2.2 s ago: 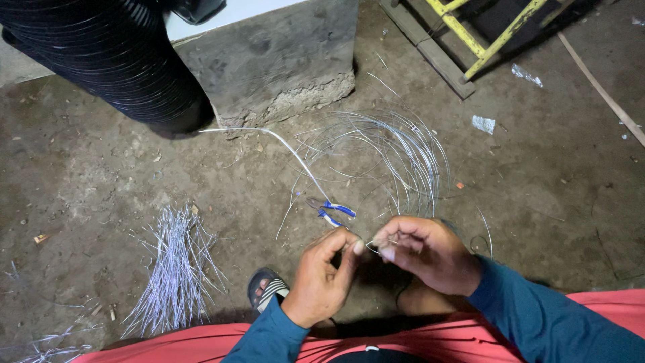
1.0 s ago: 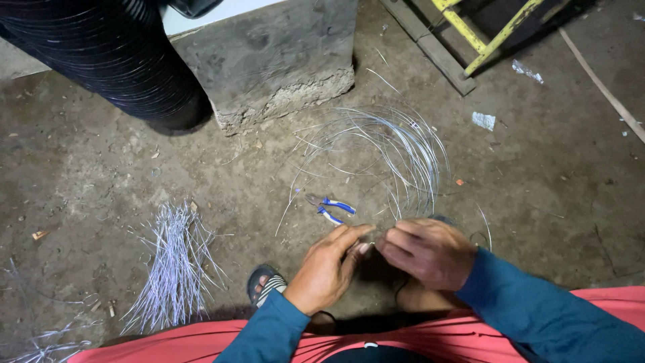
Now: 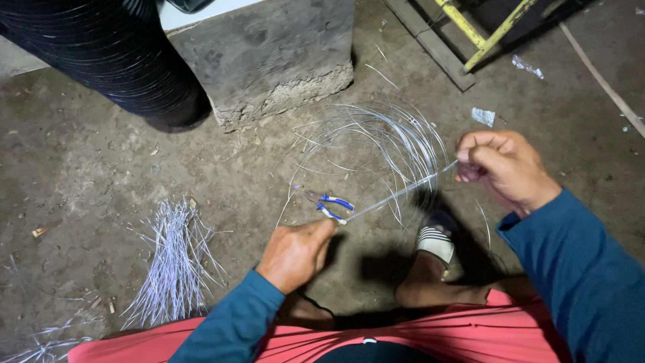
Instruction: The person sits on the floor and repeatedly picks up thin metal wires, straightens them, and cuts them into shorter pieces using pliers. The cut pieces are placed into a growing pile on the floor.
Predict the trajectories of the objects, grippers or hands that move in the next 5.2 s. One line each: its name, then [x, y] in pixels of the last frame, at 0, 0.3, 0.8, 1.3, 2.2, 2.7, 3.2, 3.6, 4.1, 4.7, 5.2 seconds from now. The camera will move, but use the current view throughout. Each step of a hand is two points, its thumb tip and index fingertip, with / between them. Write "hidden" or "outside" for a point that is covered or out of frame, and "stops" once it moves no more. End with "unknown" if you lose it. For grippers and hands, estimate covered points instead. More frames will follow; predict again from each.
thin silver wire: [388, 199] [348, 203] [175, 234] hidden hidden hidden hidden hidden hidden hidden hidden
thin silver wire: hidden hidden hidden [375, 129] [341, 238] [322, 261] [350, 289] [366, 320] [359, 344] [318, 324] [336, 284]
left hand: [328, 238]/[328, 233] [309, 240]/[311, 233] [184, 251]/[181, 245] [195, 249]/[160, 240] [292, 202]/[305, 197] [223, 197]/[228, 189] [272, 205]/[272, 192] [296, 207]/[307, 202] [300, 208]/[312, 203] [302, 207]/[311, 203] [329, 221]/[334, 213]
right hand: [468, 156]/[465, 162] [432, 145]/[427, 148] [395, 197]/[393, 187] [394, 183]/[395, 174] [365, 248]/[353, 239] [406, 245]/[404, 235] [425, 194]/[425, 177] [390, 207]/[382, 190] [356, 236]/[346, 220] [344, 279]/[337, 272] [340, 226]/[333, 202]

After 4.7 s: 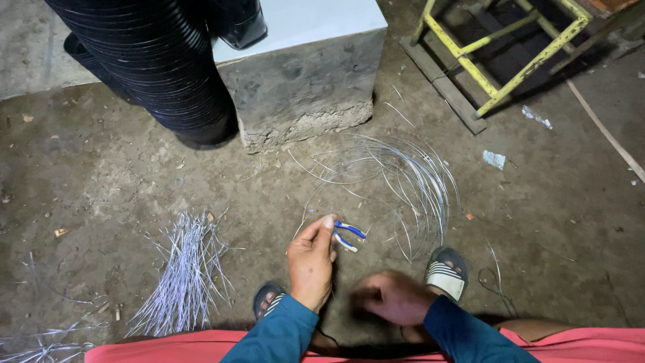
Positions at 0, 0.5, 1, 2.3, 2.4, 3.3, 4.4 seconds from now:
thin silver wire: [338, 338] [361, 299] [347, 244] [328, 250] [330, 250] [366, 236] [351, 228]
left hand: [330, 224]/[337, 221] [354, 239]/[359, 232] [334, 223]/[343, 219] [234, 222]/[247, 222] [230, 225]/[243, 224] [260, 199]/[255, 180] [375, 256]/[371, 245]
right hand: [363, 296]/[355, 289] [369, 243]/[365, 220] [358, 261]/[349, 238] [399, 262]/[404, 257] [401, 265]/[408, 260] [400, 249]/[401, 253] [386, 255]/[385, 258]

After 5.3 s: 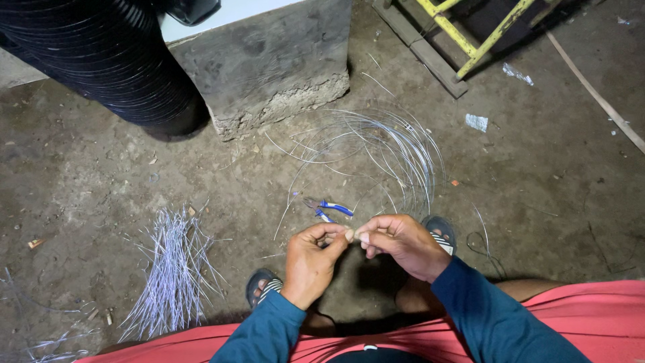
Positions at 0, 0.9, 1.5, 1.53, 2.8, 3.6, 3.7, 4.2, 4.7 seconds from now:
thin silver wire: [338, 240] [345, 239] [337, 254] [337, 254] [348, 248] [346, 234] [346, 235] [397, 214] [263, 209]
left hand: [348, 236]/[351, 232] [353, 240]/[353, 251] [348, 263]/[348, 253] [349, 263]/[349, 253] [349, 261]/[351, 257] [358, 248]/[364, 233] [356, 247]/[355, 237] [353, 246]/[350, 246] [256, 221]/[258, 215]
right hand: [364, 239]/[354, 241] [361, 249]/[366, 244] [373, 252]/[366, 259] [374, 252]/[367, 259] [369, 255]/[366, 260] [377, 248]/[379, 242] [377, 244]/[382, 245] [466, 155]/[476, 168] [400, 192]/[404, 199]

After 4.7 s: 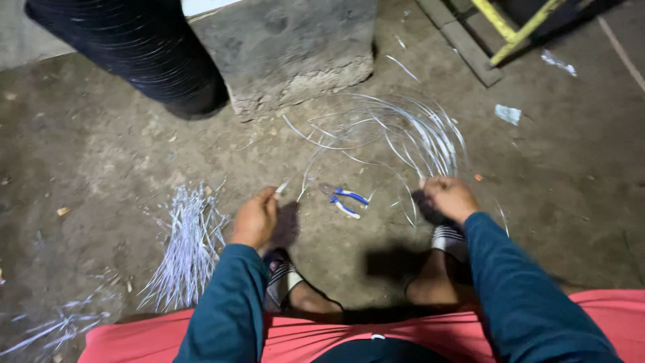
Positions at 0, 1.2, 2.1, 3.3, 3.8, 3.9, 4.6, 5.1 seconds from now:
thin silver wire: hidden [368, 197] [271, 209] [339, 295] [327, 274] [338, 279] [343, 279] [311, 231]
left hand: [273, 201]/[275, 195] [289, 202]/[282, 192] [150, 177]/[154, 171] [280, 179]/[289, 175] [312, 187]/[317, 183] [318, 189]/[321, 185] [327, 193]/[333, 188] [296, 181]/[306, 179]
right hand: [421, 183]/[425, 190] [377, 198]/[377, 196] [342, 241]/[342, 236] [345, 214]/[337, 204] [333, 235]/[325, 227] [344, 210]/[341, 196] [346, 201]/[347, 180] [320, 241]/[316, 232]

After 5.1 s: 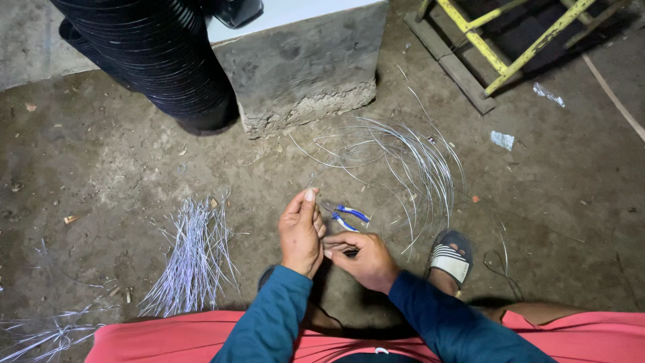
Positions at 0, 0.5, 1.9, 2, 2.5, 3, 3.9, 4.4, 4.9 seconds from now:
thin silver wire: [322, 242] [319, 230] [342, 200] [345, 203] [341, 224] [343, 225] [354, 218] [364, 238] [355, 204]
left hand: [309, 193]/[319, 192] [290, 188]/[300, 187] [276, 183]/[258, 172] [320, 197]/[310, 195] [357, 222]/[358, 217] [355, 220]/[357, 219] [360, 228]/[358, 239] [377, 241]/[374, 241] [374, 244]/[373, 255]
right hand: [331, 252]/[327, 243] [350, 240]/[349, 237] [376, 216]/[374, 215] [375, 215]/[372, 214] [367, 225]/[365, 227] [370, 225]/[365, 228] [383, 251]/[379, 239] [390, 243]/[385, 249] [389, 259]/[385, 244]

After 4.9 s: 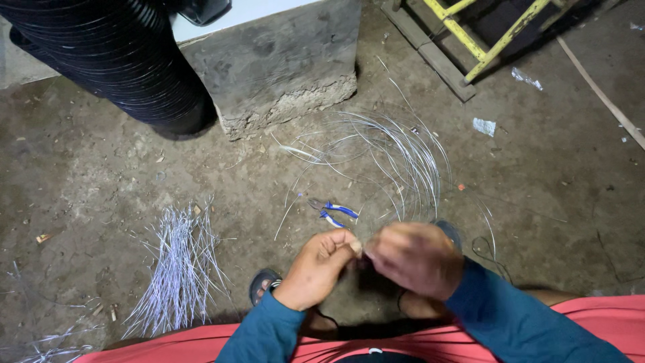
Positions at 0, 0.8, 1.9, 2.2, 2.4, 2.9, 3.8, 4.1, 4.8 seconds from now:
thin silver wire: [338, 207] [348, 210] [408, 212] [306, 197] [218, 221] hidden hidden hidden hidden
thin silver wire: hidden hidden hidden hidden hidden hidden [309, 281] [322, 296] [380, 297]
left hand: [359, 246]/[359, 257] [359, 254]/[361, 258] [356, 251]/[356, 245] [291, 219]/[292, 207] [230, 221]/[230, 216] [184, 267]/[165, 269] [287, 207]/[288, 203] [272, 204]/[273, 202] [318, 208]/[321, 195]
right hand: [374, 260]/[370, 246] [373, 259]/[374, 252] [470, 144]/[487, 161] [422, 168]/[414, 171] [381, 224]/[382, 212] [371, 247]/[367, 238] [338, 304]/[324, 285] [383, 309]/[388, 301] [437, 209]/[434, 193]

